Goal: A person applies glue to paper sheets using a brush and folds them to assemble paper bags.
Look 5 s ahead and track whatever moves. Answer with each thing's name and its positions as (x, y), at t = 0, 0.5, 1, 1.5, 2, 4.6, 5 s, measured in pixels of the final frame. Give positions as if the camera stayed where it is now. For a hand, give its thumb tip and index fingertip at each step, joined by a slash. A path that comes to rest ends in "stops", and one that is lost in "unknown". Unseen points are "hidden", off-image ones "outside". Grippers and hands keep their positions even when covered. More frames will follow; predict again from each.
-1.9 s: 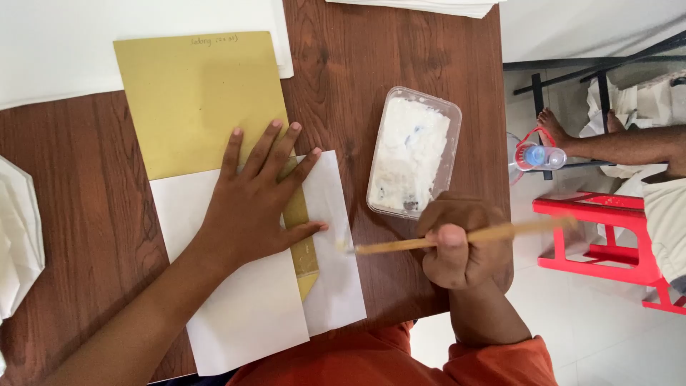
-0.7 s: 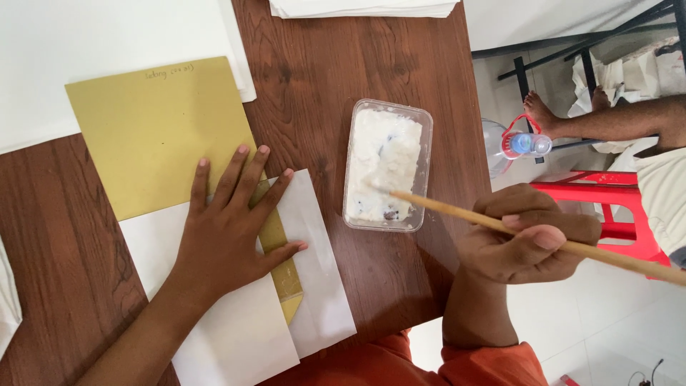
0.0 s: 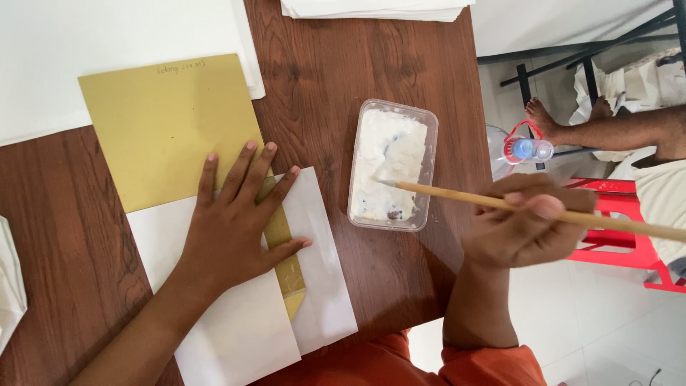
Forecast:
wooden glue brush: (527, 208) (528, 195) (521, 188) (509, 182) (470, 299) (484, 301) (441, 355)
left hand: (312, 239)/(296, 167) (312, 240)/(296, 168) (309, 241)/(296, 168) (306, 243)/(292, 170) (308, 241)/(290, 170) (312, 256)/(292, 169) (310, 256)/(291, 169)
right hand: (556, 200)/(522, 205) (547, 179)/(510, 192) (545, 171)/(506, 184) (592, 157)/(545, 174) (479, 304)/(472, 285) (552, 305)/(529, 288) (477, 385)/(470, 360)

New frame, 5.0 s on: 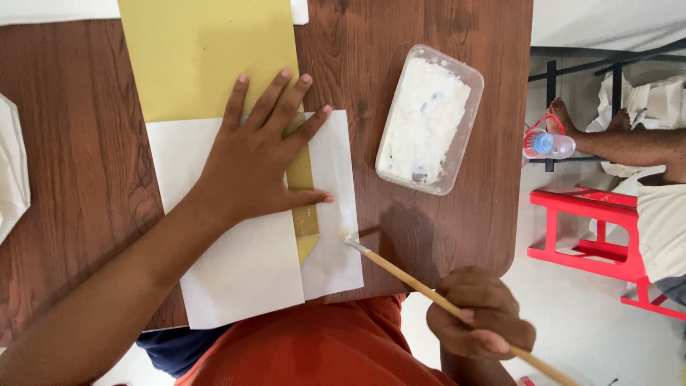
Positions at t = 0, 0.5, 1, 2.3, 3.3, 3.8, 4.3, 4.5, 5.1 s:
wooden glue brush: (461, 313) (488, 355) (497, 372) outside (503, 357) (509, 346) (502, 246) (472, 184) (460, 163)
left hand: (335, 201)/(329, 106) (334, 202)/(329, 108) (334, 199)/(329, 106) (333, 201)/(329, 106) (334, 200)/(329, 106) (335, 199)/(330, 105) (332, 199)/(316, 97) (331, 198)/(315, 104) (330, 192)/(314, 119)
right hand: (499, 344)/(489, 322) outside/(531, 360) (525, 375)/(496, 355) outside/(536, 381) (534, 365)/(504, 342) (549, 359)/(517, 338) (563, 251)/(535, 257) (523, 196)/(498, 203) (498, 185)/(485, 186)

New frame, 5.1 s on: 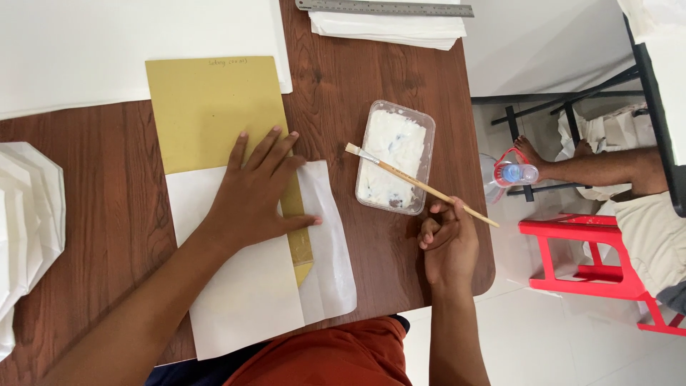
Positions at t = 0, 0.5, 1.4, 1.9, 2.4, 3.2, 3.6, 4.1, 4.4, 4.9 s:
white paper sheet (paper bag): (260, 254) (260, 254) (261, 260) (259, 255) (249, 254) stops
left hand: (318, 221)/(300, 162) (303, 200)/(304, 157) (255, 175)/(274, 161) (257, 255)/(248, 200) (265, 259)/(253, 202) (263, 258)/(252, 202) (262, 257)/(250, 203) (262, 259)/(250, 202) (263, 257)/(249, 201) (261, 247)/(247, 199)
right hand: (459, 201)/(449, 204) (442, 210)/(435, 199) (345, 240)/(329, 228) (329, 243)/(309, 217) (318, 241)/(305, 206) (301, 243)/(296, 203) (299, 240)/(290, 199) (267, 221)/(258, 175) (277, 268)/(265, 220) (313, 362)/(292, 320)

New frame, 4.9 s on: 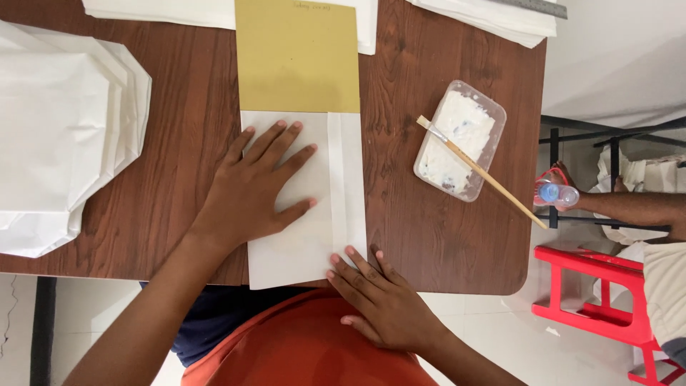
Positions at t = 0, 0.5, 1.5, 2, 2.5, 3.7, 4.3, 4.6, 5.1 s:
white paper sheet (paper bag): (304, 198) (306, 199) (303, 202) (299, 195) (302, 194) (300, 183) (301, 175) stops
left hand: (315, 196)/(312, 147) (328, 150)/(324, 114) (268, 278)/(297, 261) (267, 250)/(299, 229) (289, 234)/(308, 195) (301, 199)/(306, 186) (311, 178)/(312, 172) (308, 179)/(305, 175) (299, 153)/(295, 168)
right hand: (339, 316)/(328, 273) (343, 327)/(332, 292) (398, 225)/(387, 220) (388, 223)/(377, 219) (351, 224)/(353, 220) (333, 187)/(334, 198) (329, 189)/(330, 196) (328, 188)/(332, 196) (328, 192)/(332, 191)

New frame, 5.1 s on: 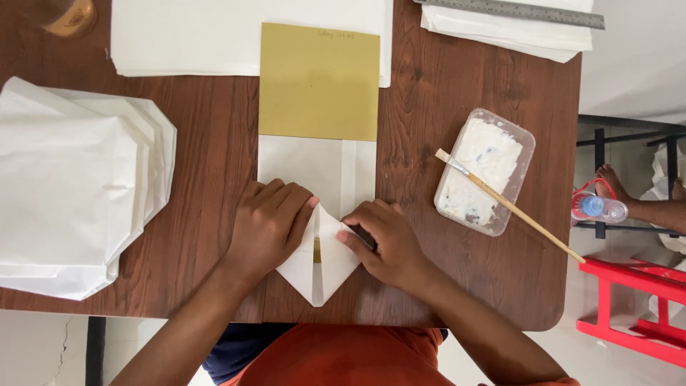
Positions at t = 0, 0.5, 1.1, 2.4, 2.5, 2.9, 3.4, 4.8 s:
left hand: (311, 196)/(309, 210) (324, 214)/(322, 216) (324, 221)/(334, 213) (311, 203)/(317, 204) (310, 198)/(315, 205) (311, 191)/(307, 197) (307, 199)/(315, 194) (300, 204)/(303, 193)
right hand: (342, 234)/(347, 230) (339, 230)/(342, 230) (338, 226)/(339, 227) (343, 216)/(344, 219) (342, 215)/(341, 213) (336, 207)/(336, 202) (331, 219)/(322, 217) (334, 245)/(322, 218)

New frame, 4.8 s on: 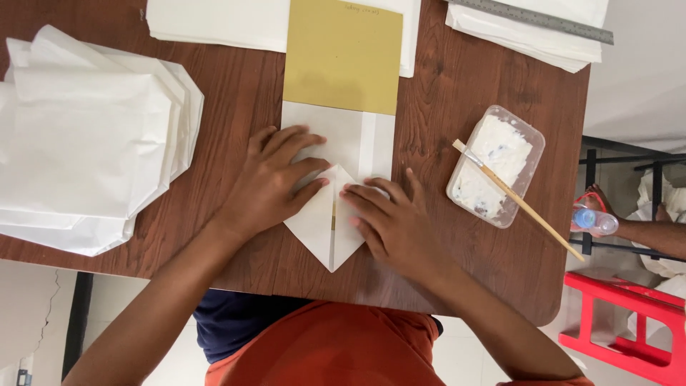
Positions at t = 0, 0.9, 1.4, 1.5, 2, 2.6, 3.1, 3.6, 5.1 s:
white paper sheet (paper bag): (334, 183) (333, 181) (334, 180) (334, 180) (334, 180) (336, 187) (340, 191) (340, 194) (343, 195)
left hand: (321, 179)/(325, 169) (312, 187)/(323, 174) (302, 188)/(310, 185) (300, 188)/(310, 186) (300, 188)/(310, 193) (305, 221)/(316, 205) (319, 255)/(332, 218) (317, 249)/(329, 218) (324, 187)/(345, 168)
right hand: (353, 221)/(342, 194) (340, 194)/(355, 194) (355, 191)/(354, 192) (354, 191)/(353, 192) (358, 192)/(350, 196) (364, 209)/(343, 205) (350, 252)/(361, 208) (362, 263)/(363, 223) (331, 292)/(326, 251)

